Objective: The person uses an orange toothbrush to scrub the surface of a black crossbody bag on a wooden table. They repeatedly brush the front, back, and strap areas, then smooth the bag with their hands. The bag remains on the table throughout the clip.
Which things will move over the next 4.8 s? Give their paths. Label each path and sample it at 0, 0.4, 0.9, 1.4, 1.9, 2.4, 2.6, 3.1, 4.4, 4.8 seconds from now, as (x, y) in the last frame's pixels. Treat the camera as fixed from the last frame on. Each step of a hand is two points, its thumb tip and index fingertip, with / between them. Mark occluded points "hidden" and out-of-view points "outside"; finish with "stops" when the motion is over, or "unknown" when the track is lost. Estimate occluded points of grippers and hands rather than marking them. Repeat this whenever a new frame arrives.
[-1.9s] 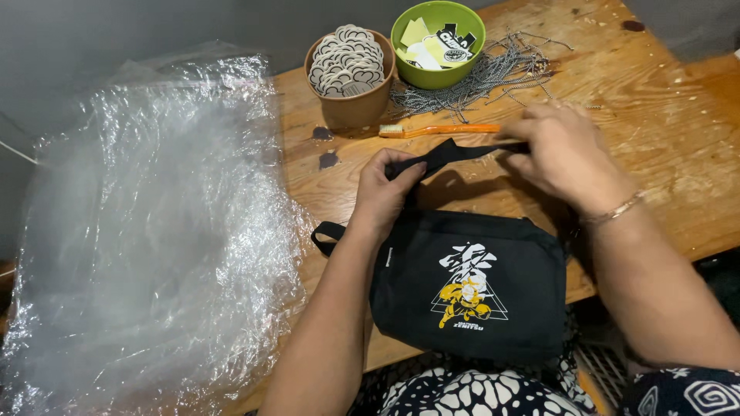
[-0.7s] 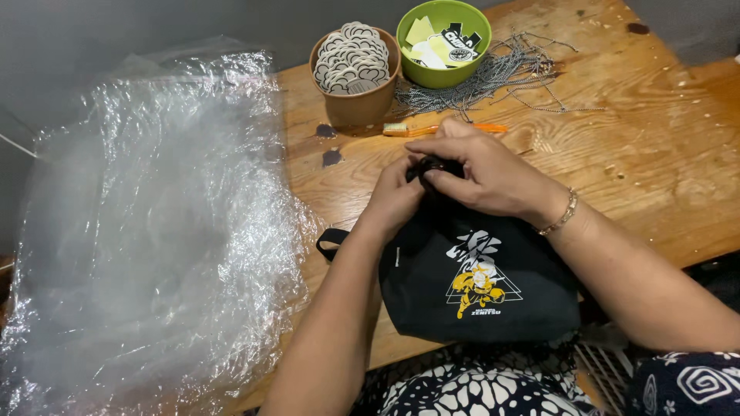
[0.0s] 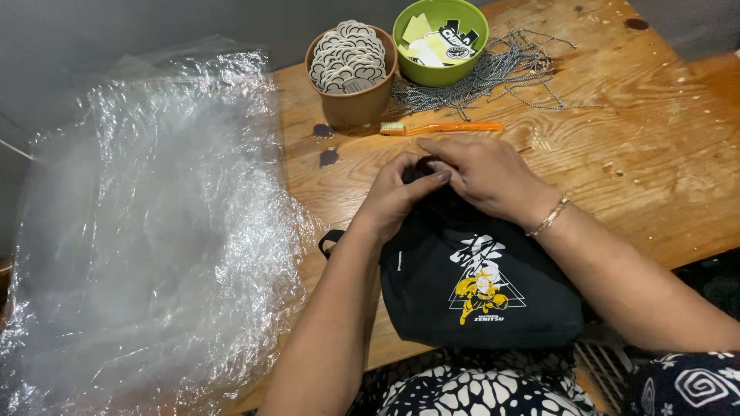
black crossbody bag with printed graphic: (480, 275) (486, 283) (484, 281) (480, 275) (473, 269) (472, 270) (470, 270) (456, 267) (424, 238) (419, 238)
left hand: (448, 175)/(436, 165) (451, 175)/(436, 153) (485, 198)/(461, 195) (497, 233)/(480, 211) (473, 204)/(470, 204) (482, 207)/(472, 199) (476, 203)/(461, 198) (469, 215)/(453, 203) (461, 190)/(436, 162) (462, 190)/(444, 180)
right hand: (437, 162)/(418, 145) (475, 203)/(450, 147) (461, 182)/(448, 167) (462, 167)/(452, 157) (490, 177)/(489, 187) (490, 208)/(489, 217) (476, 179)/(468, 202) (475, 231)/(459, 203) (528, 215)/(503, 187) (477, 198)/(474, 196)

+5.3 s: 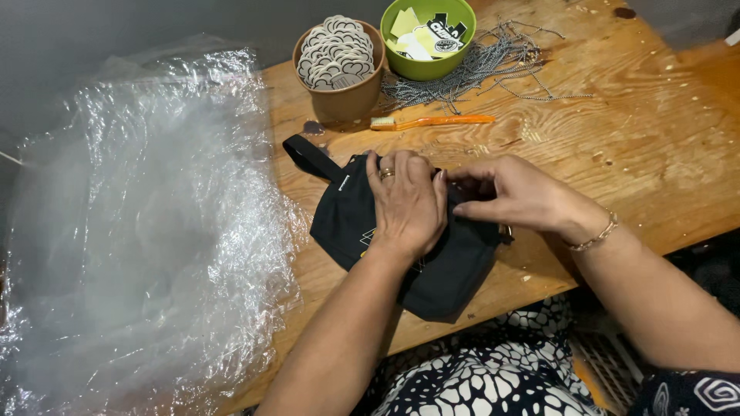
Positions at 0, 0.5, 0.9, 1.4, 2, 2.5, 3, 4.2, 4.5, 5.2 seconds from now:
black crossbody bag with printed graphic: (408, 233) (410, 235) (412, 235) (410, 238) (410, 246) (415, 247) (410, 247) (408, 245) (412, 250) (423, 248)
left hand: (446, 178)/(428, 178) (448, 176)/(431, 178) (444, 177)/(413, 146) (437, 182)/(401, 136) (437, 195)/(400, 135) (456, 193)/(410, 145) (447, 186)/(405, 151) (461, 192)/(438, 194) (465, 198)/(435, 197) (429, 188)/(411, 189)
right hand: (454, 214)/(438, 187) (444, 213)/(436, 203) (445, 199)/(424, 195) (443, 193)/(401, 168) (431, 208)/(398, 204) (436, 208)/(443, 205) (460, 240)/(432, 184) (459, 200)/(442, 206) (458, 232)/(452, 220) (422, 234)/(437, 176)

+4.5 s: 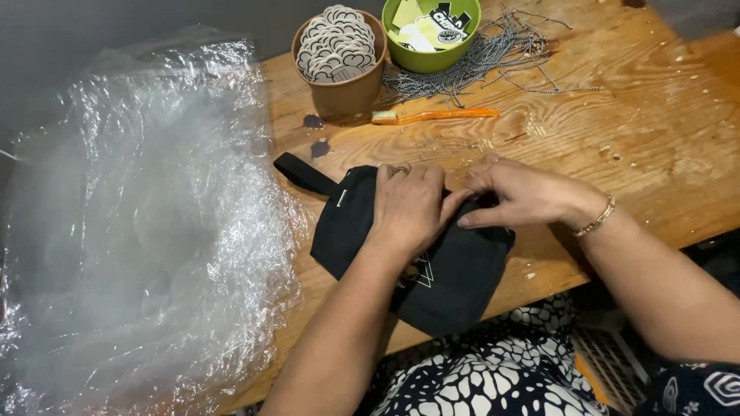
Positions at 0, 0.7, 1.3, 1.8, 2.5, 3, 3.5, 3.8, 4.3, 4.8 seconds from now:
black crossbody bag with printed graphic: (413, 246) (424, 244) (429, 239) (427, 223) stops
left hand: (467, 193)/(436, 192) (430, 182)/(412, 184) (403, 186)/(394, 180) (380, 178)/(376, 169) (460, 194)/(419, 157) (428, 202)/(408, 163) (430, 204)/(412, 162) (431, 204)/(412, 163) (427, 207)/(401, 168) (426, 210)/(394, 168)
right hand: (460, 227)/(454, 215) (423, 230)/(439, 170) (423, 260)/(423, 188) (424, 243)/(415, 175) (448, 218)/(435, 156) (436, 243)/(436, 186) (418, 237)/(441, 169) (432, 228)/(454, 165) (435, 249)/(434, 192) (413, 258)/(413, 192)

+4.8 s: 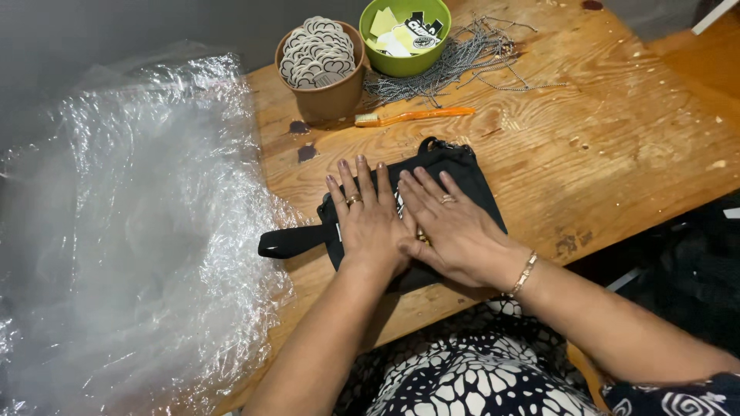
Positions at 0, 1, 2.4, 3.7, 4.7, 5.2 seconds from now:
black crossbody bag with printed graphic: (414, 217) (411, 217) (412, 218) (423, 152) (407, 195) (410, 196)
left hand: (411, 205)/(379, 167) (412, 201)/(380, 166) (410, 201)/(382, 166) (370, 198)/(375, 192) (410, 212)/(382, 172) (411, 219)/(383, 177)
right hand: (400, 250)/(397, 188) (409, 261)/(428, 193) (435, 205)/(447, 142) (543, 130)/(532, 127) (429, 208)/(433, 160) (393, 216)/(402, 166)

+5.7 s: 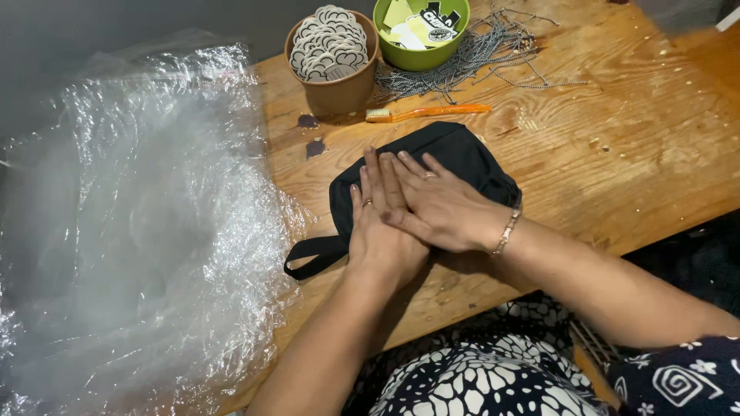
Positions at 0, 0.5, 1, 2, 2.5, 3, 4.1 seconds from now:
left hand: (417, 221)/(386, 159) (425, 235)/(401, 173) (415, 222)/(390, 176) (418, 229)/(388, 175) (396, 182)/(384, 147) (404, 184)/(383, 147) (403, 188)/(377, 148)
right hand: (376, 218)/(383, 171) (380, 250)/(391, 183) (389, 263)/(393, 196) (388, 238)/(389, 180) (403, 197)/(388, 147) (425, 206)/(438, 143) (409, 211)/(424, 145)

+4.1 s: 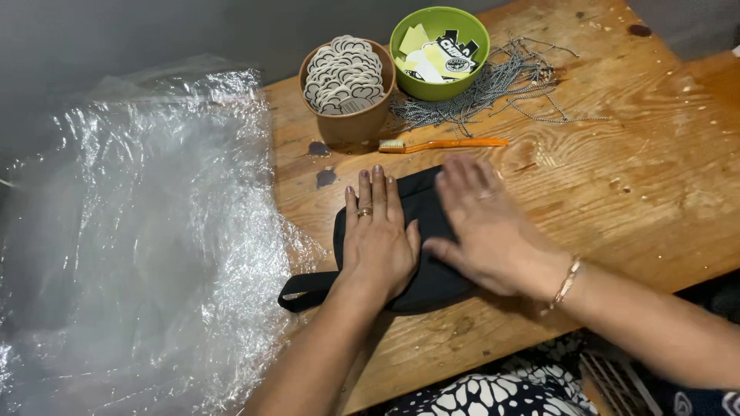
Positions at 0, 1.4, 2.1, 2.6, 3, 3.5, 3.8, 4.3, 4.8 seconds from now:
left hand: (417, 222)/(390, 180) (388, 240)/(358, 215) (418, 217)/(401, 196) (427, 231)/(400, 190) (428, 239)/(403, 193) stops
right hand: (423, 249)/(440, 181) (477, 189)/(468, 167) (486, 196)/(480, 149) (429, 210)/(448, 149) (402, 270)/(396, 197) (414, 249)/(404, 189) (432, 210)/(442, 144) (444, 216)/(457, 149) (432, 264)/(457, 190)

